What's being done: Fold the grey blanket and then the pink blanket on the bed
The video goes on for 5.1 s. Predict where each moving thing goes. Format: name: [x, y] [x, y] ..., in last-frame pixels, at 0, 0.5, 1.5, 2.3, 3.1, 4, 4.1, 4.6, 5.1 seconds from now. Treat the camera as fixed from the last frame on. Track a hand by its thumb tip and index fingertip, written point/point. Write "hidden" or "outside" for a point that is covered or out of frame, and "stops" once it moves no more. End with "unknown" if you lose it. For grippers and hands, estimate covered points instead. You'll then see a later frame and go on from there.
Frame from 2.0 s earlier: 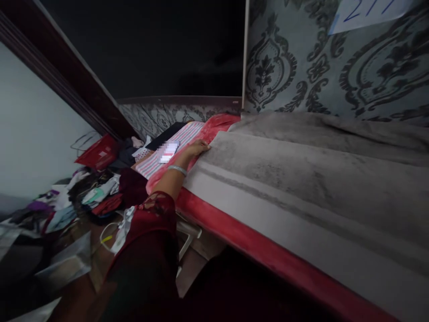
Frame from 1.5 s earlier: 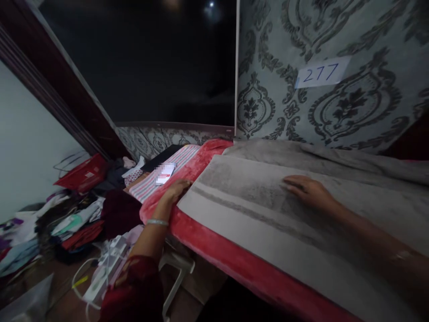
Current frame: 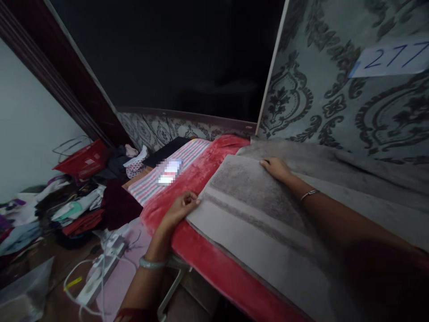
grey striped blanket: [355, 215] [349, 205] [352, 213] [412, 258] [386, 224] [376, 198] [374, 203] [370, 198] [388, 195]
left hand: [202, 202]/[196, 202] [202, 199]/[196, 199] [200, 202]/[199, 195] [203, 204]/[201, 194] [306, 269]/[304, 262] outside outside outside outside
right hand: [261, 162]/[260, 164] [253, 161]/[254, 164] [242, 168]/[241, 157] outside/[322, 297] unknown

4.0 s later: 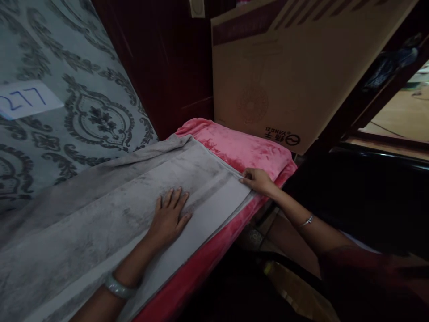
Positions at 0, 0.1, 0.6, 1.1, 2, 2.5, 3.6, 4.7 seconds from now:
grey striped blanket: [101, 215] [103, 218] [108, 211] [116, 200] [122, 186] [133, 182] [125, 191] [121, 219]
left hand: [189, 213]/[188, 194] [190, 215]/[193, 196] [184, 181]/[189, 174] [194, 146]/[193, 151] [192, 135]/[188, 137] unknown
right hand: [240, 181]/[243, 180] [241, 181]/[244, 181] [241, 183]/[243, 184] [243, 184]/[246, 185] [238, 180]/[241, 181] [241, 179]/[246, 184] [245, 181]/[246, 185] [184, 158]/[181, 153]

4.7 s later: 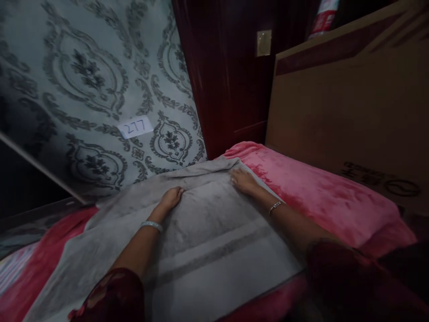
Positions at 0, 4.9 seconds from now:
right hand: [233, 180]/[229, 173] [287, 206]/[290, 211]

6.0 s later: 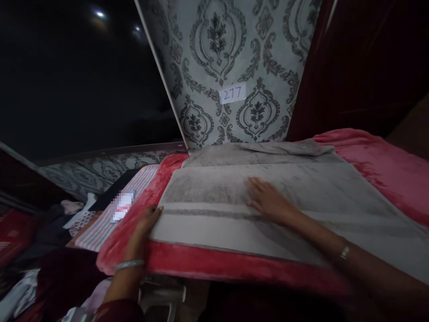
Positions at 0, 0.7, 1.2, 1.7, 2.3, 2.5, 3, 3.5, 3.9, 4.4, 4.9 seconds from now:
left hand: [161, 207]/[162, 213] [204, 233]/[204, 212] [188, 222]/[182, 208] [187, 227]/[179, 210] [186, 228]/[179, 211] [184, 225]/[178, 210] [242, 240]/[245, 220] [239, 240]/[254, 223] [295, 235]/[302, 222] [289, 232]/[312, 223] [336, 244]/[350, 221]
right hand: [247, 202]/[244, 184] [216, 190]/[209, 182] [191, 206]/[179, 200] [194, 179]/[190, 173] [186, 178]/[182, 174] [194, 187]/[189, 180] [235, 208]/[222, 199] [255, 168]/[250, 161] [273, 201]/[259, 192] [297, 164]/[289, 157] [322, 177]/[313, 167]

